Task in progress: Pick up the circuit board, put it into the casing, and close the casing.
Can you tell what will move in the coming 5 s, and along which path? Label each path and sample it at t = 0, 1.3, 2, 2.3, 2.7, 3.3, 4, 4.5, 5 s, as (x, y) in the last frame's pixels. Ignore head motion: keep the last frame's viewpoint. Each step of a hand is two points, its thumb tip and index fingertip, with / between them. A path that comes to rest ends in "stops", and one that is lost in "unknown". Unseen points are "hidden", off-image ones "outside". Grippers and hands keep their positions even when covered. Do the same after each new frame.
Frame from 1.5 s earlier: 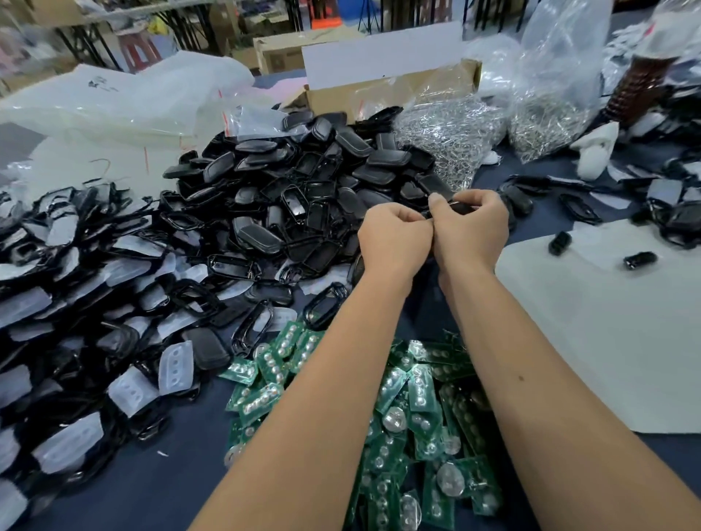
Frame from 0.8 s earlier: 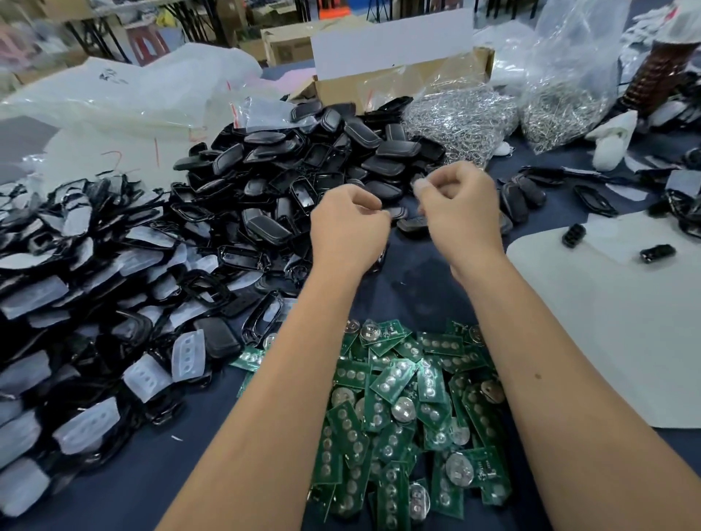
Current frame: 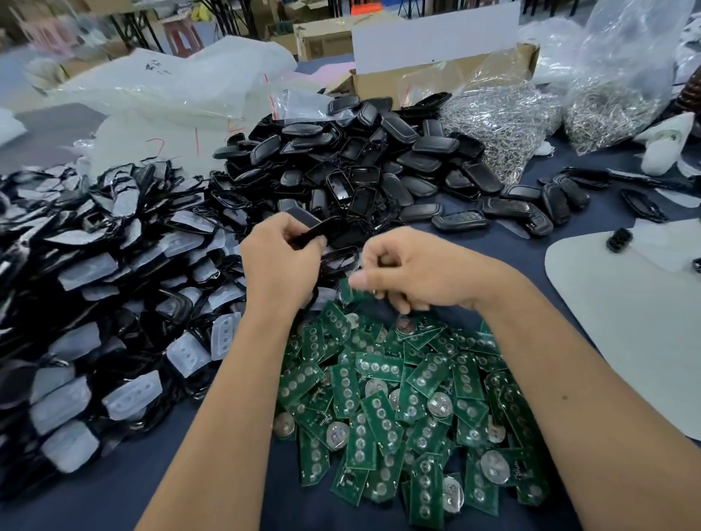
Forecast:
black back casing: (318, 231) (337, 249) (345, 240) (343, 240) (346, 232) (246, 210) (62, 256) outside (14, 260)
green circuit board: (353, 290) (349, 246) (350, 244) (347, 248) (346, 236) (253, 217) (57, 255) outside (11, 260)
left hand: (319, 238)/(313, 242) (327, 244)/(336, 243) (340, 247)/(334, 244) (337, 249)/(332, 242) (342, 245)/(332, 235) (251, 207)/(241, 202) (51, 233)/(34, 236) outside (8, 245)/outside
right hand: (349, 279)/(378, 285) (356, 232)/(365, 236) (355, 236)/(369, 238) (352, 242)/(368, 246) (353, 237)/(378, 233) (280, 228)/(295, 226) (146, 381)/(159, 343) (93, 353)/(62, 344) (95, 344)/(80, 354)

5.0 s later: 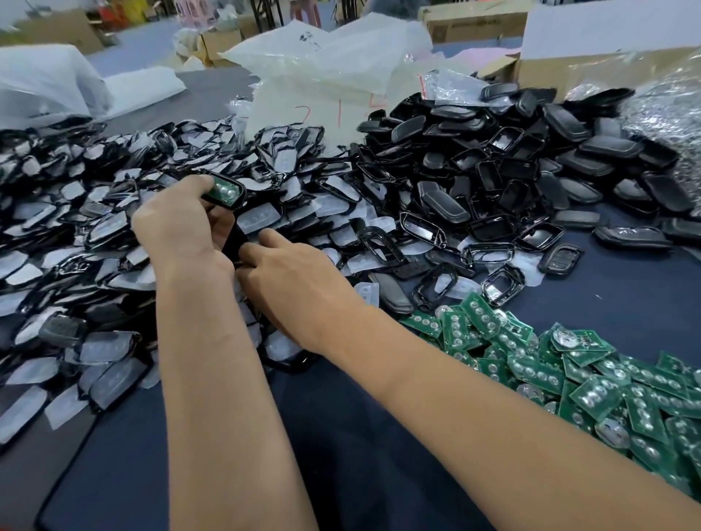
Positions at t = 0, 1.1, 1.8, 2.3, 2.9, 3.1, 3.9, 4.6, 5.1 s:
black back casing: (223, 193) (508, 259) stops
green circuit board: (223, 192) (508, 257) stops
black front cover with button pad: hidden (526, 229) (532, 238) (538, 223) (542, 209) (542, 211) (509, 232) (538, 240) (527, 240)
left hand: (214, 179)/(205, 190) (501, 206)/(508, 219) (519, 237)/(514, 232) (512, 233)/(513, 225) (516, 224)/(514, 223) (517, 223)/(519, 225) (496, 233)/(504, 222) (529, 251)/(532, 226) (510, 243)/(521, 232)
right hand: (259, 280)/(244, 286) (522, 233)/(528, 225) (540, 215)/(540, 209) (546, 215)/(558, 197) (561, 213)/(567, 197) (563, 213)/(565, 195) (545, 219)/(539, 203) (540, 222)/(540, 215) (540, 218)/(539, 217)

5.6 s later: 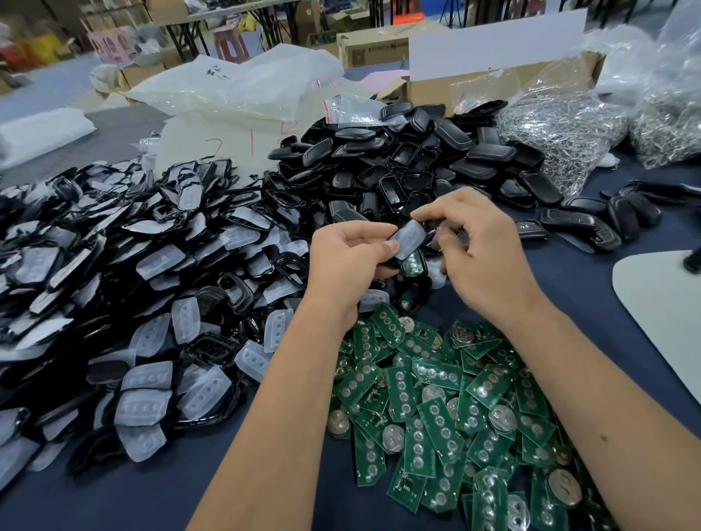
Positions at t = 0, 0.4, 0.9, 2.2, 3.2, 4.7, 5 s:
black front cover with button pad: (409, 239) (401, 221) (428, 223) (352, 217) hidden hidden hidden
left hand: (393, 250)/(396, 236) (371, 209)/(393, 228) (415, 251)/(419, 243) (295, 195)/(307, 209) (122, 229)/(137, 227) (405, 228)/(416, 238) (405, 226)/(411, 238)
right hand: (446, 232)/(414, 218) (415, 234)/(415, 234) (427, 225)/(427, 217) (366, 229)/(353, 222) (235, 235)/(223, 244) (435, 220)/(442, 207) (436, 220)/(446, 203)

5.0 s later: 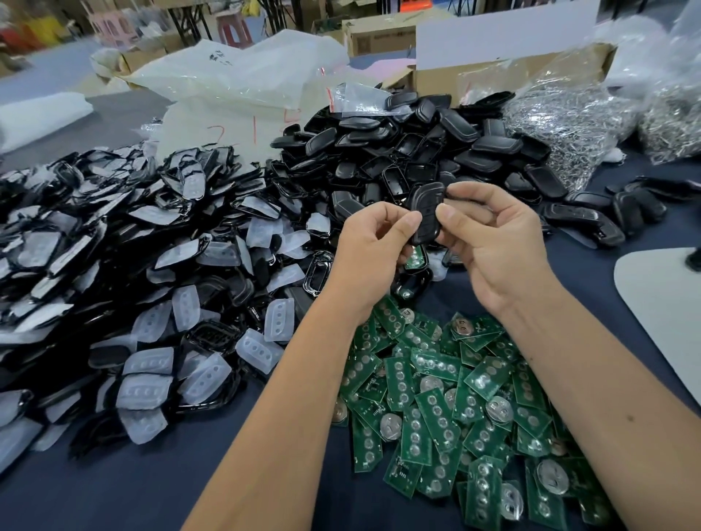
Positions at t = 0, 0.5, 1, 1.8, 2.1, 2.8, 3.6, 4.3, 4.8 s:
black back casing: (416, 261) (416, 261) (416, 261) (416, 261) (416, 261) (416, 261) (405, 245) (394, 231) (397, 228)
green circuit board: (416, 259) (416, 259) (416, 259) (416, 259) (416, 259) (416, 259) (405, 244) (394, 230) (397, 228)
black front cover with button pad: (426, 211) (404, 228) (293, 237) stops
black front cover with button pad: hidden hidden hidden (352, 197) (416, 209) (423, 218) (444, 205) (445, 218) (435, 226)
left hand: (408, 218)/(413, 230) (376, 201)/(398, 224) (163, 188)/(199, 192) (319, 188)/(328, 198) (405, 227)/(407, 222) (410, 235)/(418, 237) (417, 234)/(419, 235) (398, 229)/(391, 225) (397, 234)/(388, 223)
right hand: (439, 213)/(449, 195) (419, 239)/(409, 230) (304, 230)/(280, 230) (366, 209)/(355, 205) (427, 213)/(418, 209) (433, 222)/(437, 203) (424, 211)/(426, 206) (459, 207)/(443, 203) (448, 222)/(431, 211)

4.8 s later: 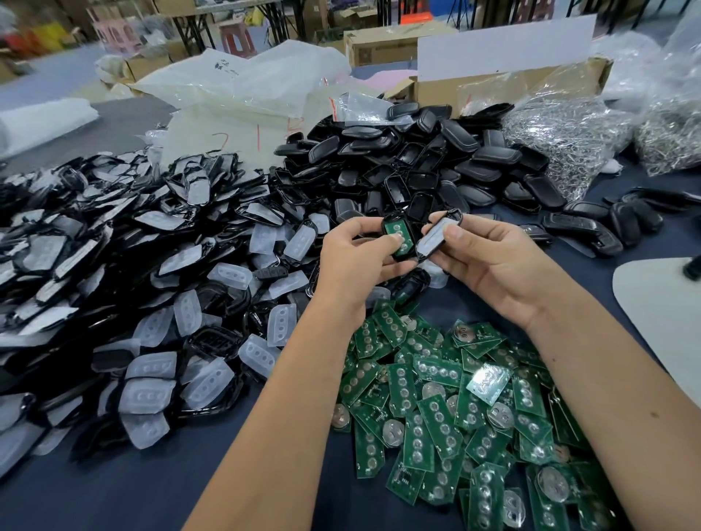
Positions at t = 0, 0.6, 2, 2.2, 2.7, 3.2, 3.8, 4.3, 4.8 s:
black back casing: (399, 235) (398, 232) (425, 242) (427, 251) (425, 253) (427, 229) (417, 232) (417, 234) (409, 237)
black front cover with button pad: (437, 234) (435, 235) (425, 237) (427, 247) (426, 249) (427, 227) (418, 230) (417, 231) (409, 234)
left hand: (399, 242)/(391, 230) (398, 238)/(387, 225) (412, 261)/(419, 236) (410, 268)/(420, 243) (405, 265)/(415, 246) (421, 256)/(413, 225) (417, 240)/(415, 229) (412, 239)/(412, 228) (394, 238)/(391, 221)
right hand: (450, 230)/(433, 219) (448, 231)/(432, 220) (427, 254)/(427, 219) (425, 262)/(429, 240) (421, 261)/(429, 247) (424, 238)/(432, 221) (434, 221)/(427, 238) (430, 219)/(429, 240) (408, 260)/(412, 234)

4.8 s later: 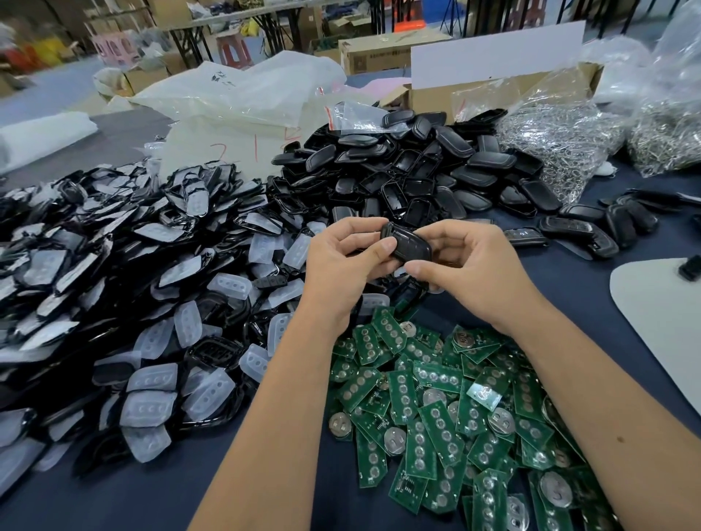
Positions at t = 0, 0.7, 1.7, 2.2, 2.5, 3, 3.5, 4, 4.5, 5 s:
black back casing: (406, 244) (403, 238) (477, 220) (535, 240) (542, 246) (560, 248) stops
black front cover with button pad: (406, 242) (403, 234) (477, 218) (535, 237) (543, 244) (560, 246) stops
black back casing: hidden hidden hidden hidden hidden hidden (402, 205) (358, 239) (372, 229) (401, 240)
green circuit board: hidden hidden hidden hidden hidden hidden hidden (423, 261) (427, 222) (428, 230)
left hand: (392, 245)/(388, 228) (395, 239)/(392, 216) (467, 213)/(461, 213) (520, 243)/(508, 224) (549, 272)/(542, 240) (486, 218)/(486, 216) (376, 195)/(381, 191) (378, 241)/(361, 237) (375, 233)/(368, 197) (394, 236)/(391, 233)
right hand: (406, 266)/(410, 241) (417, 250)/(406, 231) (481, 209)/(480, 215) (588, 221)/(614, 216) (594, 218)/(622, 212) (491, 221)/(497, 231) (452, 347)/(459, 334) (425, 230)/(438, 251) (442, 216)/(440, 227) (443, 229)/(439, 222)

